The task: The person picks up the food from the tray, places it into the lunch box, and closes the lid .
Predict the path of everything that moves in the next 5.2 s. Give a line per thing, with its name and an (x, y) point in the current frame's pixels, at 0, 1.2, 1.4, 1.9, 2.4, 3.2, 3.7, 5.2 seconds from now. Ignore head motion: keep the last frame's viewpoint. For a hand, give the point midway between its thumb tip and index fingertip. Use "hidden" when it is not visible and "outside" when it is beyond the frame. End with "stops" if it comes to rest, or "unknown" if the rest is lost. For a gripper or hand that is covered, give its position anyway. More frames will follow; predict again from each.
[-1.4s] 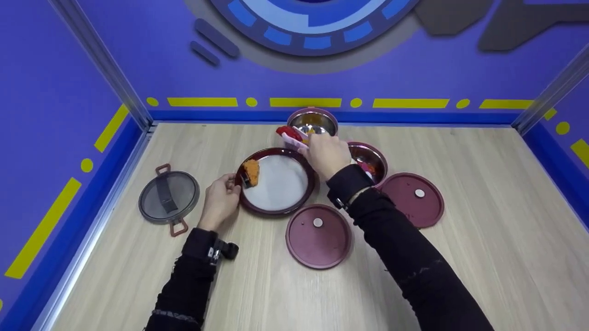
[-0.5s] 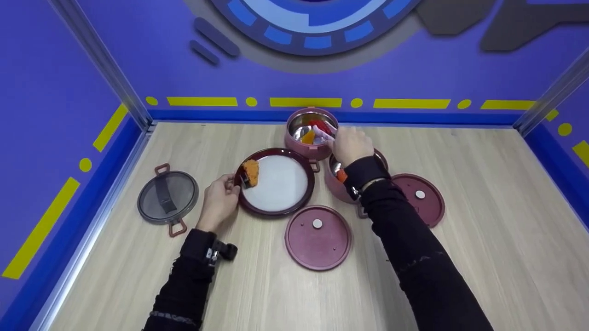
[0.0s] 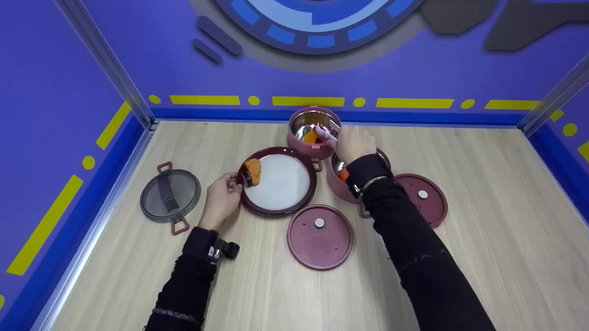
pink-tipped tongs: (329, 134) (311, 138) (298, 140) (274, 160) (267, 168) (267, 171) (278, 164) (291, 151)
orange fried chicken piece: (253, 170) (253, 170) (253, 170) (253, 170) (253, 170) (257, 170) (269, 166) (283, 147)
right hand: (339, 144) (320, 147) (308, 152) (285, 171) (277, 178) (277, 181) (288, 177) (302, 163)

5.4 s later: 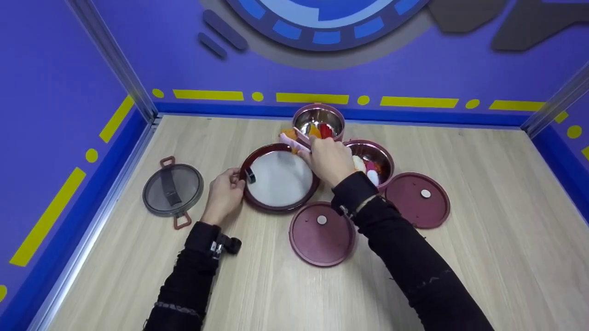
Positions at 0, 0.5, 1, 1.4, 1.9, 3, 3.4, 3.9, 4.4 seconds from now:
pink-tipped tongs: (299, 143) (313, 131) (321, 129) (322, 133) (320, 133) (298, 144) (276, 165) (264, 176) (261, 177)
orange fried chicken piece: (290, 137) (305, 122) (314, 123) (314, 127) (312, 135) (304, 132) stops
right hand: (310, 153) (323, 141) (331, 139) (331, 145) (330, 146) (307, 154) (286, 173) (276, 184) (275, 187)

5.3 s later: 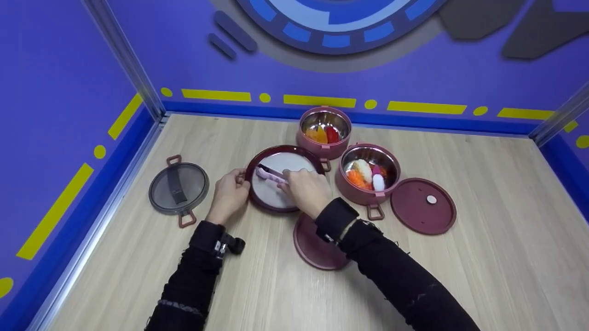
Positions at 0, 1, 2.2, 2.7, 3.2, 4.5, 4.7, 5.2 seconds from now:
pink-tipped tongs: (275, 177) (326, 132) (342, 130) (342, 130) (361, 126) (404, 143) stops
small black food piece: (264, 168) (317, 121) (312, 127) stops
right hand: (287, 187) (336, 147) (349, 145) (349, 144) (367, 136) (409, 152) (409, 154) (409, 158)

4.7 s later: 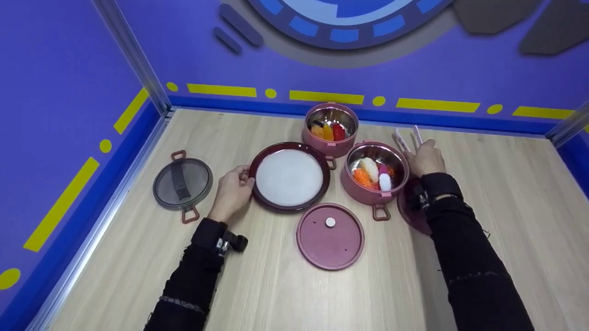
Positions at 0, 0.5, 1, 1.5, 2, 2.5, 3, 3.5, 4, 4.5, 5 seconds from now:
pink-tipped tongs: (410, 143) (410, 145) (412, 143) (414, 142) (415, 143) (419, 144) (424, 151) stops
round maroon lid with white valve: (414, 208) (414, 208) (414, 208) (414, 208) (414, 208) (414, 208) (414, 208) (414, 208) (444, 215) (458, 218) (469, 216)
left hand: (257, 176) (257, 176) (257, 176) (256, 176) (257, 176) (257, 176) (256, 176) (266, 172) (323, 190) (364, 206) (398, 207)
right hand: (418, 153) (418, 157) (419, 156) (422, 155) (425, 158) (429, 157) (456, 172) (461, 200) (459, 211) (471, 211) (475, 204)

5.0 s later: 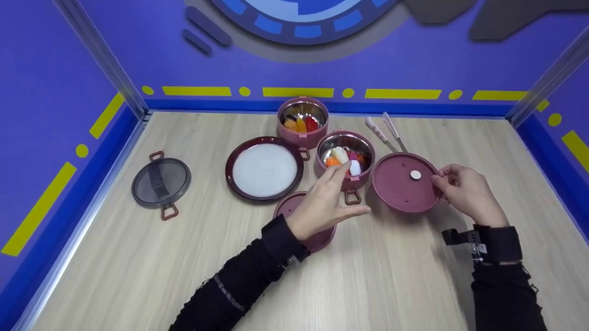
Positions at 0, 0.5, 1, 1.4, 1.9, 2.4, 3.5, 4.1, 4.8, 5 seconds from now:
round maroon lid with white valve: (406, 182) (385, 182) (372, 181) (360, 171) (351, 157) (347, 153) (348, 164) stops
pink lunch box bowl with steel interior: (345, 159) (345, 159) (345, 159) (345, 159) (345, 159) (347, 164) (348, 173) stops
left hand: (362, 188) (369, 188) (358, 187) (348, 177) (338, 163) (334, 159) (336, 169) (336, 174) (340, 167) (342, 171)
right hand: (436, 182) (415, 177) (401, 178) (389, 170) (373, 166) (368, 161) (367, 175) (370, 177) (369, 166) (368, 168)

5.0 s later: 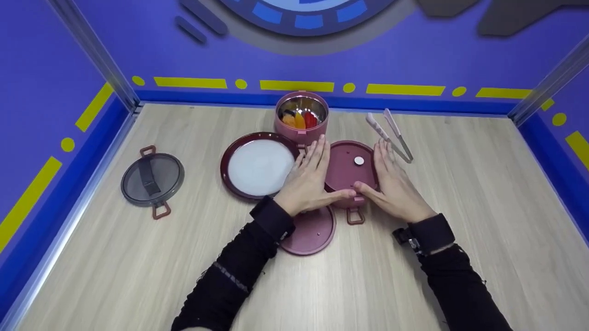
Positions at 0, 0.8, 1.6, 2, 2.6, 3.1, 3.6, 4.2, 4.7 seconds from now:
right hand: (370, 167) (366, 168) (366, 171) (367, 176) (374, 176) (372, 176) (345, 218) (338, 237) (333, 234)

